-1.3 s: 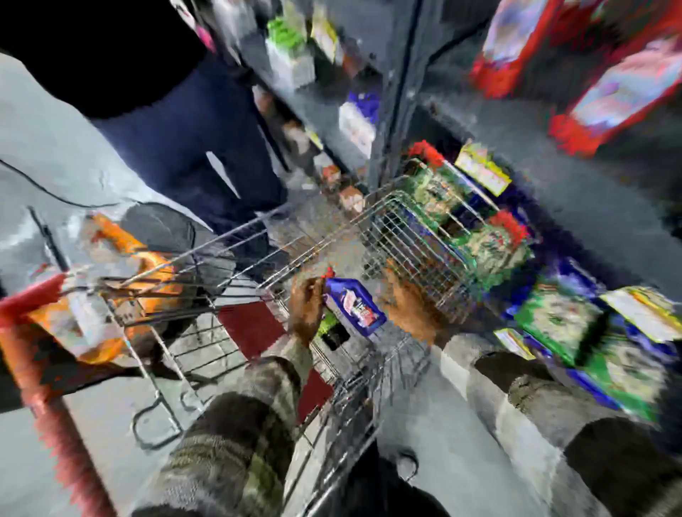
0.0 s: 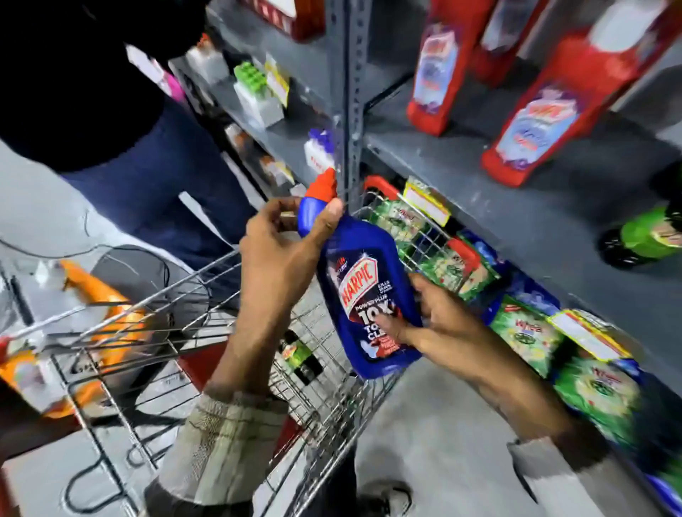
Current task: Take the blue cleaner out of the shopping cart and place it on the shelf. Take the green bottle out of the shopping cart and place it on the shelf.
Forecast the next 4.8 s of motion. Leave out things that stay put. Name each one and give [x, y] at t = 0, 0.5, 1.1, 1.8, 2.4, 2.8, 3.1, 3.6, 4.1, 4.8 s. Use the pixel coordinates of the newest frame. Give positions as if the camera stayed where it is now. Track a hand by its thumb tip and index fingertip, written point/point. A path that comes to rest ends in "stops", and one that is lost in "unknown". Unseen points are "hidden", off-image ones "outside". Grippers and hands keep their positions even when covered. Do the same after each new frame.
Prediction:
blue Harpic cleaner bottle: [360, 288] [638, 366] outside outside stops
dark bottle with green cap and label: [298, 357] hidden hidden hidden [294, 352] [293, 350] [291, 318] [385, 284] outside outside
left hand: [335, 202]/[317, 213] outside outside [633, 288]/[604, 258] [273, 332]/[265, 334] [286, 329]/[283, 336] [282, 287]/[277, 298] [397, 227]/[382, 215] outside outside
right hand: [370, 322]/[375, 290] [636, 422]/[680, 387] outside [621, 326]/[661, 298] [294, 362]/[310, 343] [294, 379]/[307, 351] [290, 356]/[302, 329] [366, 364]/[391, 317] [667, 354]/outside outside

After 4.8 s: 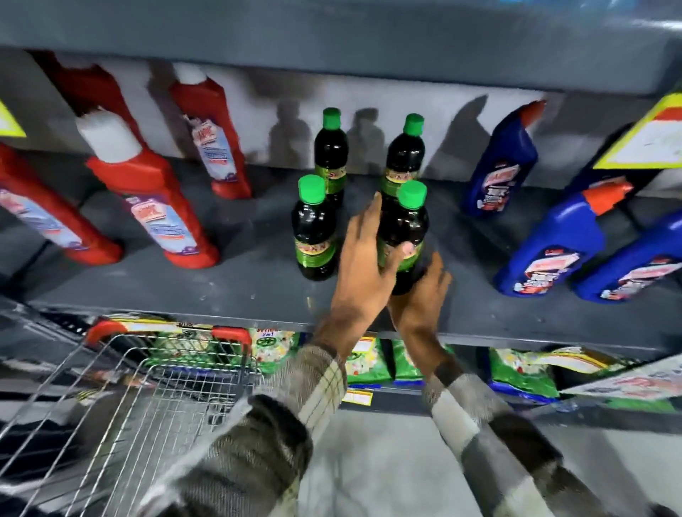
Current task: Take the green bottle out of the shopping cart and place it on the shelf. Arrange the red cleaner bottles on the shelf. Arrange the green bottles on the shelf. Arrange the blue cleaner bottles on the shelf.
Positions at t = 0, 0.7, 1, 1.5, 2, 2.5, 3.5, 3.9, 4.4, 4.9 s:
blue Harpic cleaner bottle: [554, 245] [554, 245] [554, 245] [554, 245] [554, 245] [554, 245] [554, 245] [554, 245] [532, 240] [526, 239]
dark bottle with green cap and label: [403, 237] [387, 258] [387, 258] [387, 258] [387, 258] [402, 236] stops
red Harpic cleaner bottle: [45, 216] [37, 190] [47, 189] [40, 189] [49, 221] [49, 221] [49, 221] hidden hidden hidden
blue Harpic cleaner bottle: [639, 264] [639, 264] [639, 264] [639, 264] [639, 264] [639, 264] [639, 264] [639, 264] [646, 251] [652, 252]
left hand: [410, 244]/[382, 198] [112, 242]/[28, 249] [114, 242]/[61, 245] [114, 241]/[51, 242] [199, 273]/[133, 263] [335, 270]/[300, 253] [349, 262]/[281, 234] [540, 302]/[501, 262] [568, 287]/[501, 257] [562, 287]/[499, 259]
right hand: [382, 268]/[421, 247] [165, 263]/[198, 228] [177, 264]/[194, 238] [180, 261]/[192, 236] [236, 289]/[261, 259] [373, 279]/[417, 252] [378, 287]/[429, 255] [561, 302]/[615, 289] [584, 284]/[654, 281] [592, 285]/[663, 280]

